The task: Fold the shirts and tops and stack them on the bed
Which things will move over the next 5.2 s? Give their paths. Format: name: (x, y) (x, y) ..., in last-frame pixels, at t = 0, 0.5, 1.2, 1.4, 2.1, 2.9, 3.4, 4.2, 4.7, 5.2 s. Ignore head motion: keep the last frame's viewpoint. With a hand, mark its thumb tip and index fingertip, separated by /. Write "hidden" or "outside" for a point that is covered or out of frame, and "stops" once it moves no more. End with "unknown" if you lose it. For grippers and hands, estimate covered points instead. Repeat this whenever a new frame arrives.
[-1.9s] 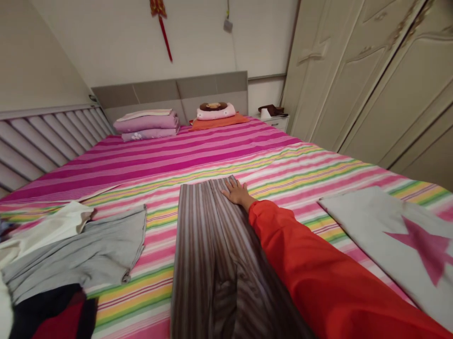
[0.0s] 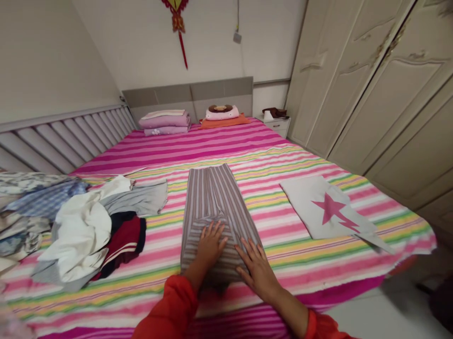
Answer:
gray striped shirt: (218, 218) (218, 218) (218, 221) (214, 204) (215, 197) (222, 227) (223, 235) stops
left hand: (223, 239)/(224, 225) (171, 260)/(182, 243) (187, 248)/(199, 240) (190, 211)/(192, 211) (195, 212)/(193, 218) (198, 249)/(196, 254) (196, 279)/(195, 281) (207, 227)/(202, 234) (198, 223)/(196, 221) (194, 232)/(189, 243)
right hand: (238, 267)/(234, 246) (272, 249)/(261, 232) (252, 230)/(248, 233) (241, 201)/(243, 205) (243, 203)/(250, 210) (257, 240)/(263, 245) (267, 263)/(275, 272) (242, 221)/(247, 227) (251, 215)/(251, 220) (255, 226)/(257, 229)

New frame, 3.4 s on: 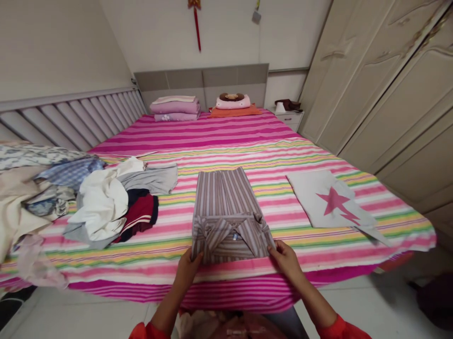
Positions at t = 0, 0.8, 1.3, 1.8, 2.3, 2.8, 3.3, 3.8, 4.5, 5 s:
left hand: (202, 251)/(200, 253) (214, 208)/(209, 215) (206, 204)/(204, 203) (203, 211)/(197, 221) (206, 207)/(205, 205) (261, 216)/(262, 216) (249, 188)/(250, 193) (223, 192)/(221, 194) (207, 206)/(208, 200) (210, 219)/(212, 208)
right hand: (267, 244)/(274, 252) (248, 205)/(251, 212) (256, 201)/(255, 206) (259, 211)/(260, 214) (260, 213)/(262, 208) (261, 223)/(266, 221) (263, 220)/(266, 216) (256, 207)/(257, 202) (252, 212)/(250, 203) (246, 219)/(243, 207)

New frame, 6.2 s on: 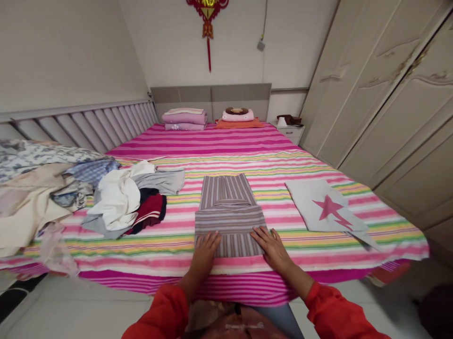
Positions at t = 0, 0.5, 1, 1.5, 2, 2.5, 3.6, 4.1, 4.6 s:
gray striped shirt: (229, 216) (232, 238) (234, 228) (231, 218) stops
left hand: (207, 254)/(220, 238) (191, 285)/(211, 275) (197, 248)/(197, 247) (204, 196)/(203, 202) (218, 198)/(218, 190) (223, 202)/(222, 196) (220, 229)/(221, 218) (215, 219)/(218, 211) (227, 202)/(227, 197)
right hand: (270, 251)/(251, 233) (283, 279)/(271, 272) (282, 230)/(284, 235) (254, 194)/(257, 200) (244, 196)/(243, 189) (239, 200)/(241, 195) (244, 221)/(244, 212) (245, 214)/(243, 207) (232, 202)/(232, 196)

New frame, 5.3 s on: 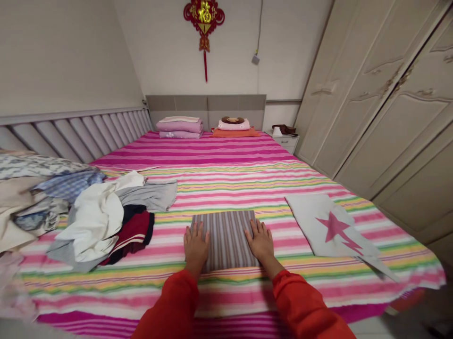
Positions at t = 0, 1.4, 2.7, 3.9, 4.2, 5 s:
gray striped shirt: (227, 239) (247, 217) (223, 245) stops
left hand: (205, 233)/(201, 223) (230, 197)/(232, 196) (198, 224)/(196, 216) (225, 237)/(226, 226) (204, 231)/(203, 222) (198, 229)/(199, 221)
right hand: (246, 230)/(251, 221) (270, 266)/(266, 253) (228, 255)/(229, 239) (235, 247)/(234, 233) (236, 249)/(236, 235) (226, 294)/(221, 271)

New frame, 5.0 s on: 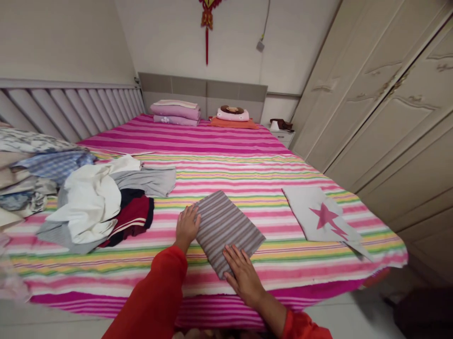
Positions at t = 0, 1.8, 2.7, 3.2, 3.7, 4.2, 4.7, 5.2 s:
gray striped shirt: (225, 231) (359, 165) (321, 213) (318, 214) (322, 215) (319, 212) stops
left hand: (198, 215)/(199, 208) (184, 219)/(184, 215) stops
right hand: (225, 273)/(221, 253) (364, 170)/(357, 173) (325, 232)/(328, 231) (349, 227)/(346, 230) (371, 225)/(358, 231) (330, 207)/(331, 210) (332, 206)/(336, 207) (304, 212)/(309, 204)

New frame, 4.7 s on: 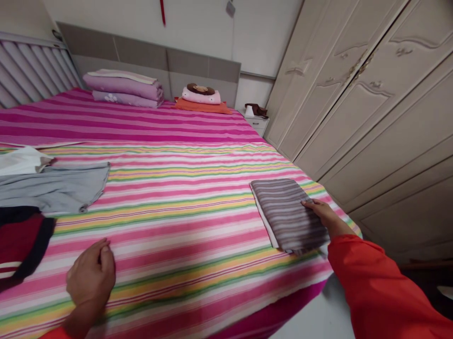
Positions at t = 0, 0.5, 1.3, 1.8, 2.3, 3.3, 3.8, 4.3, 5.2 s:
white top: (21, 161) (21, 161) (21, 161) (21, 161) (21, 161) outside (62, 240) (92, 239) (116, 273)
left hand: (106, 246)/(109, 240) (107, 246)/(109, 240) (107, 246)/(110, 240) (106, 250)/(111, 243) (105, 252)/(112, 242) outside (76, 321)/(72, 330) (94, 299)/(74, 279) outside
right hand: (299, 203)/(303, 203) (271, 213)/(277, 203) (261, 201)/(259, 196) (256, 198)/(258, 190) unknown

